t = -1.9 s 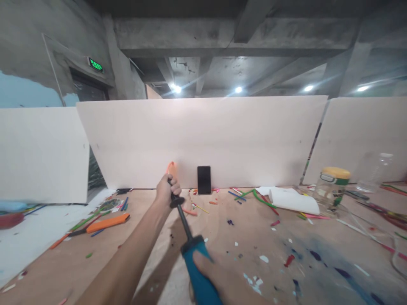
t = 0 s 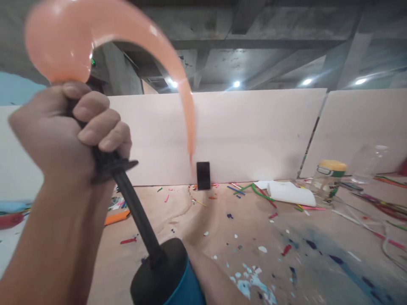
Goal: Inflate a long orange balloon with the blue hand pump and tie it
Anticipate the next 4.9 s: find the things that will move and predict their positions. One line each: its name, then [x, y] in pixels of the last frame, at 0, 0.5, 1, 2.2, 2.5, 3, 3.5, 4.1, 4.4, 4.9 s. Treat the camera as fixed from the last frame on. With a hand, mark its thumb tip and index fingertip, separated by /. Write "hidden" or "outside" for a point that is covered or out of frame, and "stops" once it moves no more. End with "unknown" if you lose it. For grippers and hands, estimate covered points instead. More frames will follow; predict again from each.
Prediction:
long orange balloon: [190, 125] [190, 112] [211, 120] [215, 129] [227, 132] [207, 88] [217, 120] [217, 119] [216, 119] [212, 118]
blue hand pump: [190, 251] [199, 253] [207, 249] [259, 220] [271, 215] stops

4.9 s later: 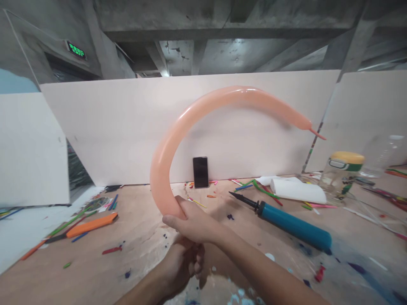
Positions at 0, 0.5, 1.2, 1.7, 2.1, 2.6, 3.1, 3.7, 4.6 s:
long orange balloon: [209, 103] [207, 100] [205, 100] [207, 106] [209, 98] [241, 116] [246, 101] [251, 95] [238, 92]
left hand: [200, 234]/[200, 247] [200, 234]/[199, 258] [199, 235]/[199, 254] [198, 237]/[199, 260] [198, 235]/[200, 260] [201, 238]/[205, 255] [200, 237]/[207, 259] [201, 238]/[206, 260] [202, 238]/[203, 256]
right hand: [165, 218]/[168, 209] [165, 220]/[169, 211] [165, 220]/[171, 215] [168, 215]/[175, 215] [167, 215]/[173, 211] [170, 200]/[176, 205] [171, 199]/[179, 210] [170, 198]/[179, 208] [169, 206]/[174, 209]

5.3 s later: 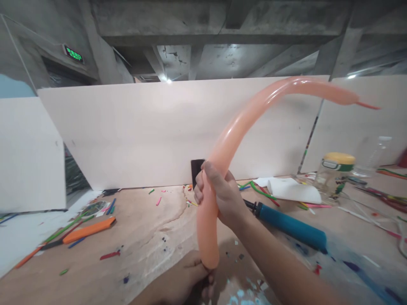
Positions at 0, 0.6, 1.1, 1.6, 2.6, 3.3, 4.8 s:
long orange balloon: [251, 113] [253, 114] [254, 104] [227, 74] [240, 72] [119, 204] [123, 212]
left hand: [215, 262]/[212, 280] [216, 261]/[212, 279] [204, 247]/[206, 269] [198, 238]/[203, 260] [191, 226]/[194, 213] [163, 221]/[166, 216] [204, 197]/[209, 195]
right hand: [207, 163]/[204, 173] [206, 162]/[210, 178] [180, 195]/[183, 193] [170, 222]/[176, 220] [195, 240]/[198, 247] [221, 213]/[236, 231] [207, 200]/[211, 219]

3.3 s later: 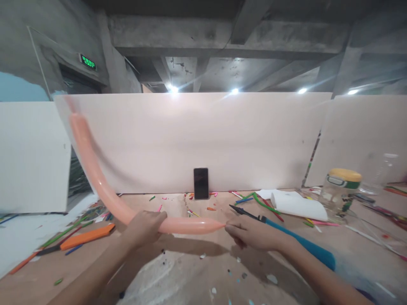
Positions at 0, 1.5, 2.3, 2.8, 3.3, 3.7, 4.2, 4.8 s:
long orange balloon: [121, 212] [127, 221] [125, 222] [126, 240] [135, 213] [130, 213] [133, 207] [140, 222]
left hand: [164, 231]/[167, 226] [208, 209]/[213, 207] [203, 209]/[202, 199] [203, 210]/[205, 201] [201, 217]/[210, 204] [190, 202]/[200, 196] [188, 197]/[193, 178] [198, 213]/[196, 181]
right hand: [225, 226]/[240, 247] [210, 212]/[214, 232] [212, 211]/[214, 223] [214, 216]/[202, 215] [209, 218]/[217, 231] [197, 204]/[196, 198] [192, 198]/[194, 194] [196, 191]/[196, 197]

